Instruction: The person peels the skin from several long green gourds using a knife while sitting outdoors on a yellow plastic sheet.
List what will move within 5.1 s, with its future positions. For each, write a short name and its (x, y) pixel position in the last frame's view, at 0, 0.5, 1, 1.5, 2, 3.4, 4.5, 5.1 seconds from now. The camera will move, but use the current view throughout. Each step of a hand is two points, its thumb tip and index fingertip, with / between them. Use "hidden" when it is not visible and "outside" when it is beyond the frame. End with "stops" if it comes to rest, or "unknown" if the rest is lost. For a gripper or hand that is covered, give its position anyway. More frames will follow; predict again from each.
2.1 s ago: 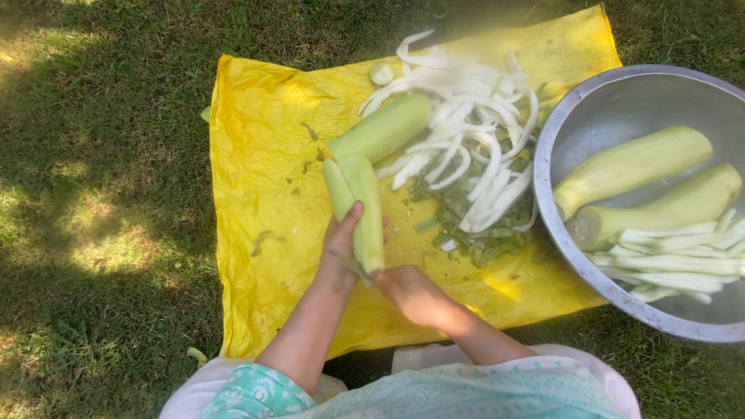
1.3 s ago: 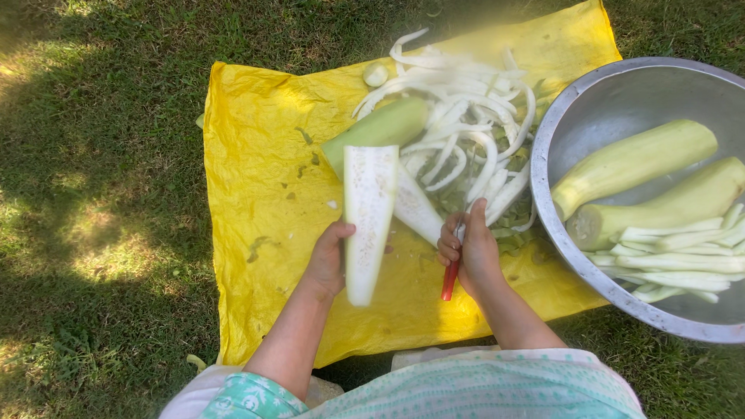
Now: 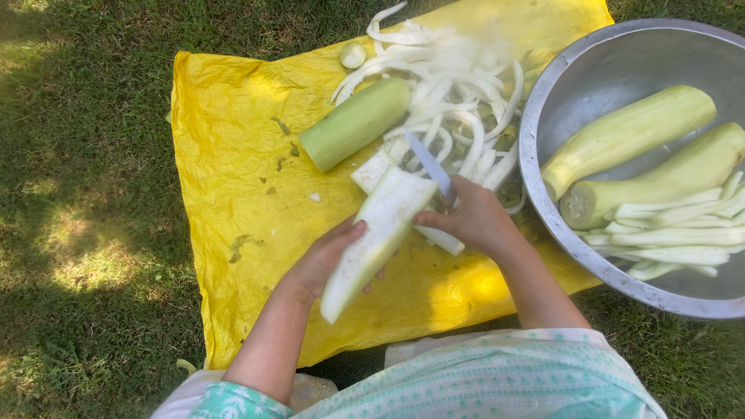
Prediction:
red-handled knife: (440, 180) (416, 196) (389, 206) (387, 207) (377, 225) (382, 266) (426, 188) (376, 225)
wide tapered gourd half: (375, 239) (372, 240) (366, 242) (367, 223) (369, 216) (349, 191) (377, 217) (375, 213)
left hand: (364, 222)/(383, 216) (365, 220)/(382, 218) (360, 217)/(377, 224) (336, 203)/(372, 198) (344, 216)/(362, 196) (324, 200)/(341, 190) (351, 213)/(374, 216) (347, 207)/(371, 208)
right hand: (416, 224)/(445, 198) (405, 215)/(428, 217) (394, 222)/(419, 242) (384, 226)/(406, 241) (354, 277)/(378, 229) (380, 239)/(381, 278) (410, 198)/(433, 215) (352, 262)/(381, 232)

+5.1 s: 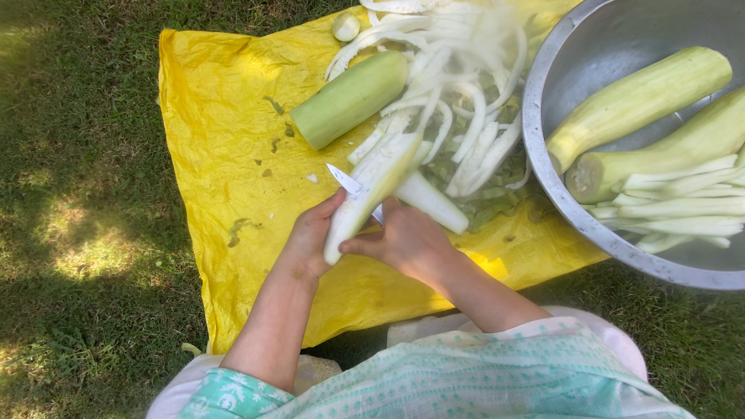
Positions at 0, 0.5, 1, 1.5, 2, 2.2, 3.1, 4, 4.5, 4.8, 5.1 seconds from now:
red-handled knife: (370, 205) (344, 225) (335, 231) (456, 148) (453, 152) (443, 156) (391, 185) (339, 230) (358, 223) (453, 150) (461, 143)
wide tapered gourd half: (370, 193) (357, 176) (345, 165) (353, 171) (380, 195) (378, 195) (371, 190) (346, 172) (346, 167) (361, 170) (392, 180)
left hand: (340, 188)/(365, 188) (327, 185)/(358, 179) (322, 179)/(345, 173) (320, 179)/(348, 185) (347, 193)/(373, 205) (349, 194)/(372, 204) (342, 191)/(361, 194) (322, 188)/(349, 184) (323, 187)/(345, 177) (331, 183)/(357, 186) (356, 186)/(384, 204)
right hand: (346, 244)/(376, 212) (324, 269)/(345, 230) (333, 240)/(343, 259) (418, 161)/(438, 155) (420, 177)/(442, 159) (413, 174)/(446, 187) (360, 228)/(400, 210) (322, 256)/(349, 242) (354, 213)/(360, 248) (416, 169)/(445, 168) (425, 166)/(462, 158)

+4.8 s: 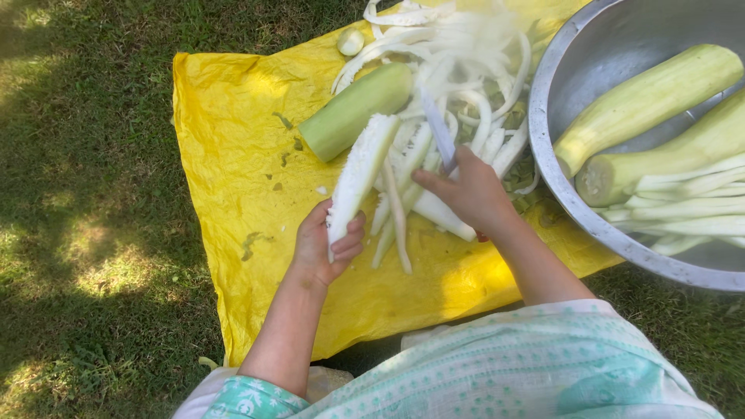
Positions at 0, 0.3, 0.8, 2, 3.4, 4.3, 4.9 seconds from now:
red-handled knife: (448, 157) (456, 151) (447, 156) (373, 202) (339, 227) (443, 152) (423, 165)
wide tapered gourd half: (359, 180) (389, 190) (395, 193) (365, 191) (329, 174) (385, 200) (387, 198)
left hand: (330, 194)/(355, 196) (354, 197)/(382, 213) (362, 200)/(386, 215) (344, 194)/(368, 188) (310, 184)/(326, 172) (363, 193)/(387, 228) (370, 196)/(388, 224)
right hand: (412, 177)/(442, 176) (421, 174)/(458, 165) (414, 176)/(449, 184) (351, 261)/(386, 207) (340, 233)/(345, 263) (403, 193)/(447, 168) (397, 187)/(438, 193)

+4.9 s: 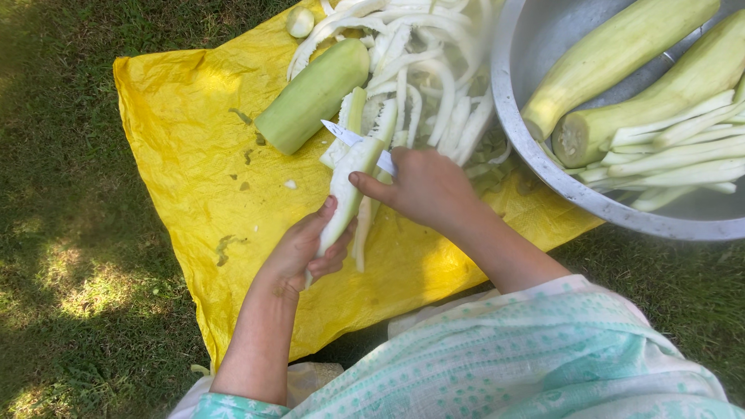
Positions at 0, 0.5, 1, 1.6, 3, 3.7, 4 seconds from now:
red-handled knife: (380, 156) (358, 182) (338, 198) (317, 228) (384, 179) (395, 171) (365, 171)
wide tapered gourd half: (347, 196) (335, 193) (329, 191) (326, 179) (323, 179) (314, 175) hidden
narrow tapered gourd half: (378, 180) (378, 180) (378, 180) (378, 180) (378, 180) (352, 203) (303, 223)
bunch of long gourd strips: (375, 157) (375, 157) (375, 157) (375, 157) (349, 179) (346, 176) (294, 178)
left hand: (327, 196)/(352, 223) (320, 192)/(353, 207) (278, 181)/(339, 183) (236, 206)/(313, 173) (328, 201)/(316, 177) (320, 196)/(313, 175) (361, 205)/(372, 203)
right hand: (353, 184)/(401, 183) (329, 225)/(380, 200) (324, 213)/(358, 222) (306, 251)/(338, 228) (369, 196)/(370, 188) (393, 209)/(408, 161) (359, 213)/(389, 159)

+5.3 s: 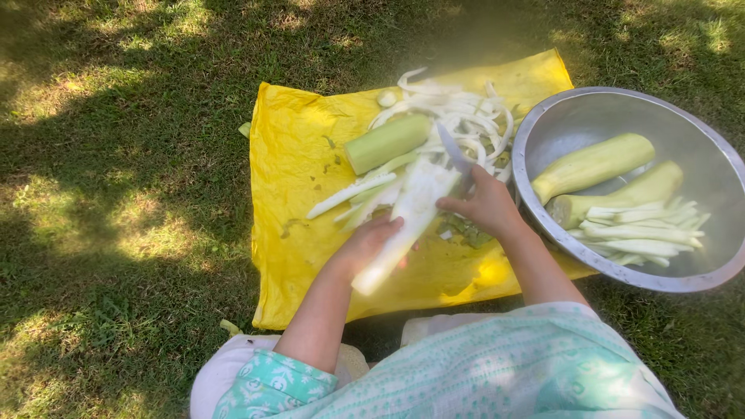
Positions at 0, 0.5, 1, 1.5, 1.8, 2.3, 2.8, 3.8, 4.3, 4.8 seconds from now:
red-handled knife: (463, 166) (455, 182) (428, 195) (406, 204) (397, 213) (385, 228) (409, 241) (462, 187) (441, 190) (415, 203)
narrow tapered gourd half: (405, 221) (408, 212) (401, 206) (394, 200) (389, 193) (371, 175) (362, 186) (430, 208) (419, 206) (409, 196)
left hand: (401, 221)/(414, 235) (399, 216)/(410, 224) (394, 206)/(406, 209) (379, 202)/(393, 202) (376, 195)/(392, 197) (358, 184)/(371, 185) (358, 189)/(364, 186) (411, 216)/(417, 228) (404, 209)/(416, 218) (396, 199)/(406, 205)
right hand: (441, 204)/(463, 173) (438, 205)/(464, 201) (420, 204)/(438, 212) (395, 217)/(408, 224) (389, 227)/(395, 218) (373, 246)/(390, 253) (392, 220)/(407, 248) (447, 207)/(465, 209) (436, 195)/(450, 215) (406, 210)/(425, 224)

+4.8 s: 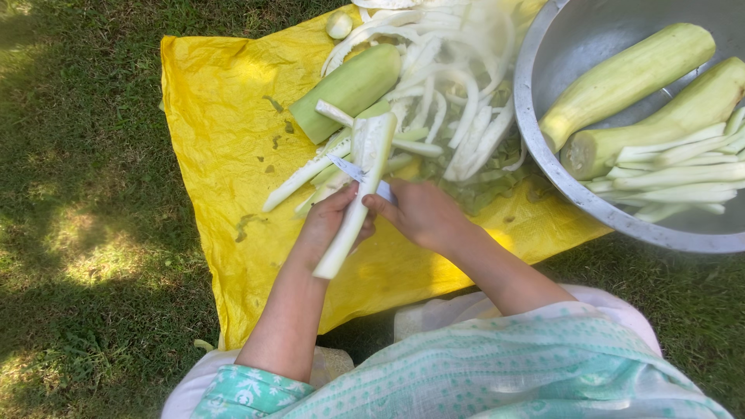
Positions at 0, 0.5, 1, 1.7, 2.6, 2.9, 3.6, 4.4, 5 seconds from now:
red-handled knife: (377, 186) (352, 218) (344, 228) (337, 238) (436, 133) (449, 138) (419, 158) (396, 168) (374, 178)
narrow tapered gourd half: (360, 192) (335, 179) (319, 176) (292, 187) (380, 193) (388, 194) (382, 193) (389, 172) (390, 159)
left hand: (353, 182)/(368, 187) (326, 172)/(350, 171) (306, 174)/(330, 170) (282, 183)/(300, 179) (369, 186)/(387, 187) (381, 188)/(396, 196) (378, 186)/(387, 195) (372, 184)/(384, 190) (367, 178)/(371, 193)
right hand: (365, 201)/(395, 208) (334, 245)/(360, 238) (324, 272)/(365, 251) (328, 252)/(347, 253) (408, 160)/(438, 143) (415, 174)/(450, 149) (401, 167)/(429, 177) (383, 177)/(412, 198) (378, 184)/(390, 203)

